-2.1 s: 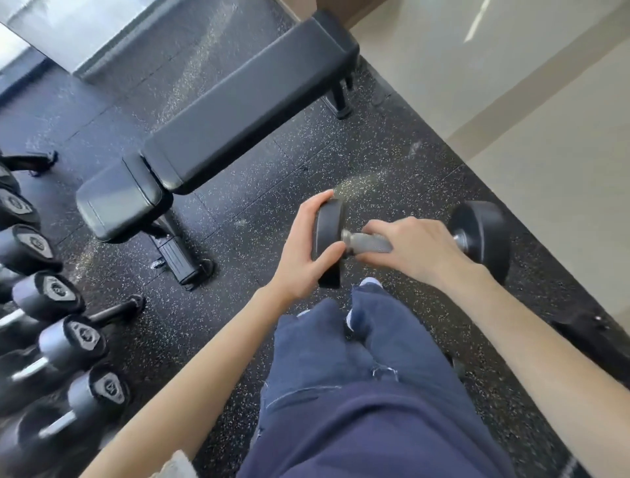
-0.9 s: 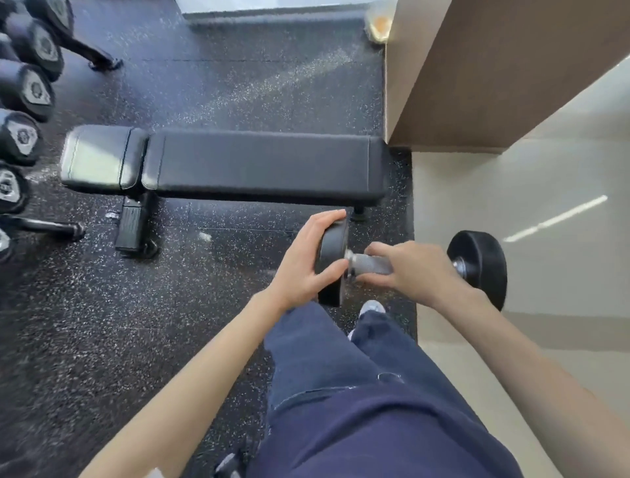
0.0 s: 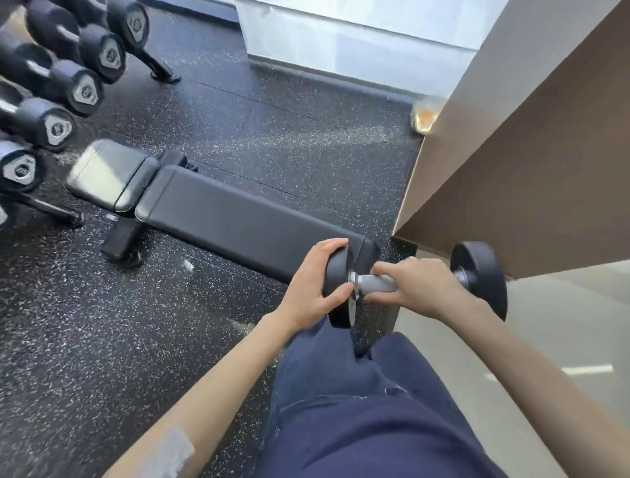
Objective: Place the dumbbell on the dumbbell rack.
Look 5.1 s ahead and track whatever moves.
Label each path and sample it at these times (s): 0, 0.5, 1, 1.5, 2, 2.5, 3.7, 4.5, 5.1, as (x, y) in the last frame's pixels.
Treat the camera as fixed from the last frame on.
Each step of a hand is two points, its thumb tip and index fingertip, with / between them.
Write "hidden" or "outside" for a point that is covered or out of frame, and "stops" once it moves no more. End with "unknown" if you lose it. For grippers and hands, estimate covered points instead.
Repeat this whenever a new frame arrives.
small black dumbbell with chrome handle: (413, 283) (414, 183) (423, 121) (428, 85) (395, 72) outside outside outside outside
left hand: (354, 280)/(345, 242) (370, 195)/(344, 176) (398, 138)/(364, 132) (403, 93)/(369, 91) (360, 63)/(339, 64) outside outside outside outside
right hand: (362, 295)/(373, 272) (377, 212)/(373, 193) (405, 154)/(388, 143) (408, 114)/(394, 105) (370, 92)/(366, 87) outside/(271, 1) outside outside outside

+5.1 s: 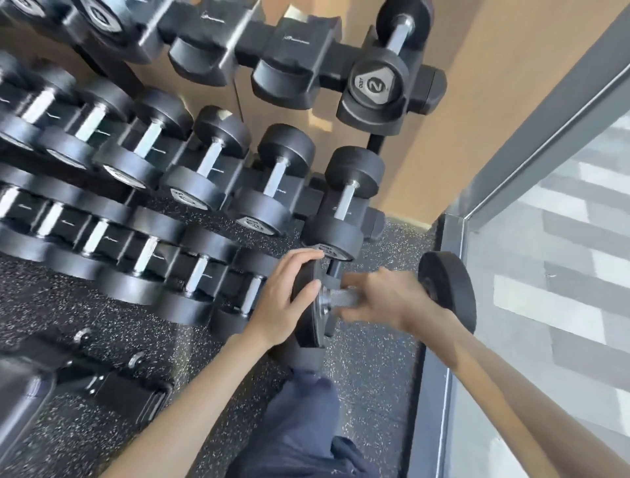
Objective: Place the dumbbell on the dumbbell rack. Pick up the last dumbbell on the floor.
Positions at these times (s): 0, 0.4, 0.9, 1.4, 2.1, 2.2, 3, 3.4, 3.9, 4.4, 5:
small black dumbbell with chrome handle: (382, 297) (417, 195) (443, 94) (384, 5) (312, 20) (306, 23) (293, 22) (293, 22) hidden hidden hidden
left hand: (319, 273)/(325, 253) (373, 177)/(366, 167) (416, 84)/(399, 78) outside (286, 21)/(277, 22) (279, 23)/(271, 27) (298, 56)/(267, 56) (320, 148)/(284, 161) (362, 279)/(320, 289) (333, 340)/(287, 360) (202, 335)/(143, 355)
right hand: (329, 307)/(342, 284) (381, 214)/(376, 197) (423, 120)/(408, 105) (370, 32)/(364, 20) (306, 42)/(300, 40) (301, 43)/(295, 41) (293, 25)/(270, 18) (312, 69)/(277, 47) (347, 224)/(306, 217) (312, 273)/(266, 272) (203, 270)/(144, 261)

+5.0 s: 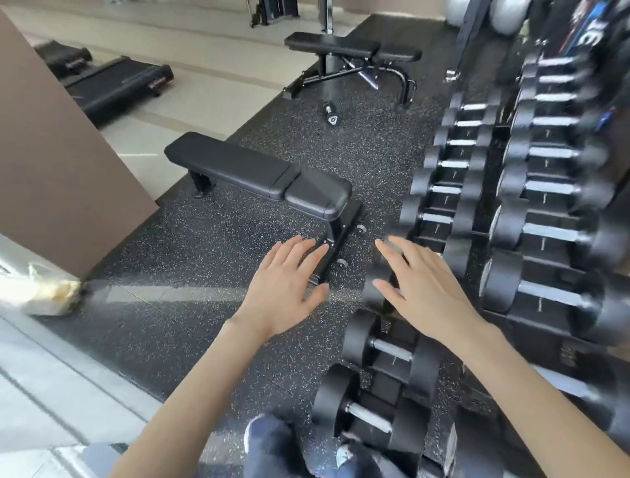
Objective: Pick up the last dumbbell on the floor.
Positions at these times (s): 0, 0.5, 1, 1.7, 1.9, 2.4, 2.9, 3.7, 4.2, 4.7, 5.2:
left hand: (325, 282)/(319, 249) (249, 219)/(259, 193) (224, 206)/(235, 188) (280, 141)/(285, 131) (290, 126)/(295, 116) (308, 100)/(312, 93) (361, 66)/(359, 63) (372, 51)/(368, 50) (361, 27)/(357, 29) (348, 19)/(344, 23) (337, 10)/(331, 14)
right hand: (376, 278)/(381, 237) (288, 225)/(304, 194) (256, 198)/(280, 187) (321, 146)/(333, 131) (323, 126)/(335, 115) (340, 99)/(349, 88) (382, 60)/(386, 61) (399, 43)/(400, 41) (386, 12)/(386, 11) (375, 3)/(374, 2) outside

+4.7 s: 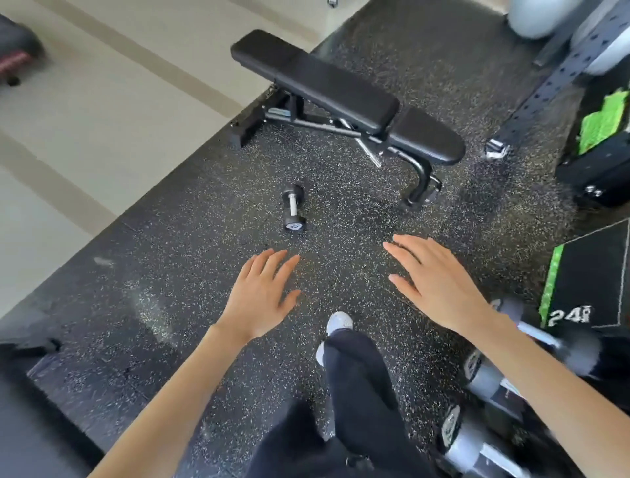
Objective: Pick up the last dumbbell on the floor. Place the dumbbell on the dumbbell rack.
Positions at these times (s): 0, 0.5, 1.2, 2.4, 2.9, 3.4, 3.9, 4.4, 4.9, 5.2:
black dumbbell with chrome handle: (293, 207) (293, 207) (293, 207) (293, 206) (294, 207) (300, 176) (290, 87) (244, 57) (157, 71) (113, 89)
left hand: (297, 290)/(290, 261) (289, 169)/(279, 158) (265, 110)/(252, 113) (296, 214)/(284, 219) (296, 216)/(283, 220) (300, 187)/(287, 194) (296, 96)/(274, 106) (247, 50)/(227, 74) (172, 75)/(155, 97) (132, 98)/(115, 126)
right hand: (392, 277)/(390, 246) (342, 137)/(333, 117) (295, 83)/(279, 77) (295, 212)/(285, 214) (297, 215)/(290, 216) (303, 184)/(297, 188) (302, 93)/(290, 108) (264, 77)/(244, 83) (186, 84)/(168, 95) (146, 100)/(127, 111)

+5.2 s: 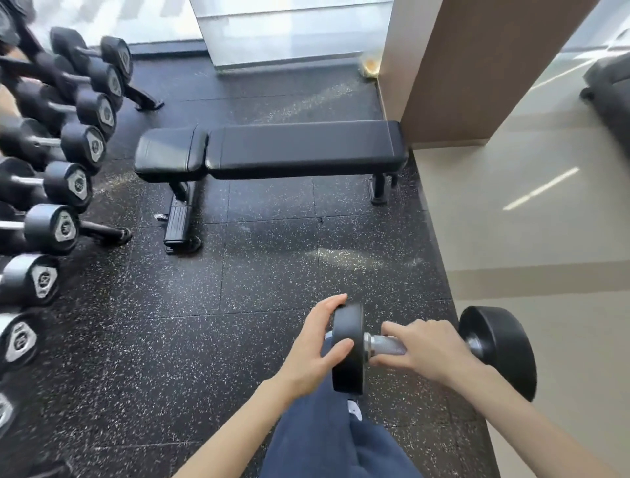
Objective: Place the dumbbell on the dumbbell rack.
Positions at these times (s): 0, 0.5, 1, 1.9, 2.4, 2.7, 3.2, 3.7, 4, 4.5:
black dumbbell with chrome handle: (429, 347) (446, 210) (510, 119) (451, 20) outside outside outside outside outside outside
left hand: (353, 337)/(347, 297) (394, 206)/(368, 182) (474, 116)/(435, 117) (421, 20)/(394, 29) outside outside outside outside outside outside
right hand: (368, 362)/(387, 336) (398, 232)/(409, 219) (473, 139)/(471, 136) (428, 41)/(426, 40) (420, 10)/(409, 13) outside outside outside outside outside

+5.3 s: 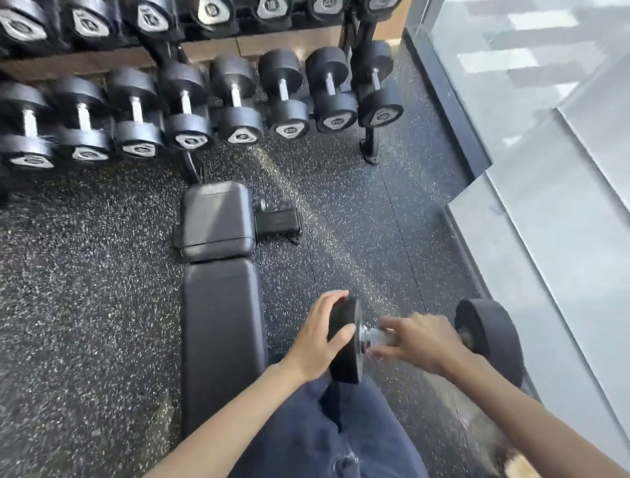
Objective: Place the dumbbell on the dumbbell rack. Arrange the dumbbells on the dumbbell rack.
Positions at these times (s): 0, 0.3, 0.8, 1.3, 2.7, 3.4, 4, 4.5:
black dumbbell with chrome handle: (421, 340) (420, 232) (464, 91) (470, 2) outside outside outside outside
left hand: (356, 320)/(350, 291) (361, 223)/(348, 198) (412, 90)/(390, 87) (424, 2)/(406, 7) outside outside outside outside
right hand: (366, 349)/(379, 327) (368, 250)/(378, 235) (425, 111)/(420, 108) (436, 25)/(431, 29) outside outside outside outside

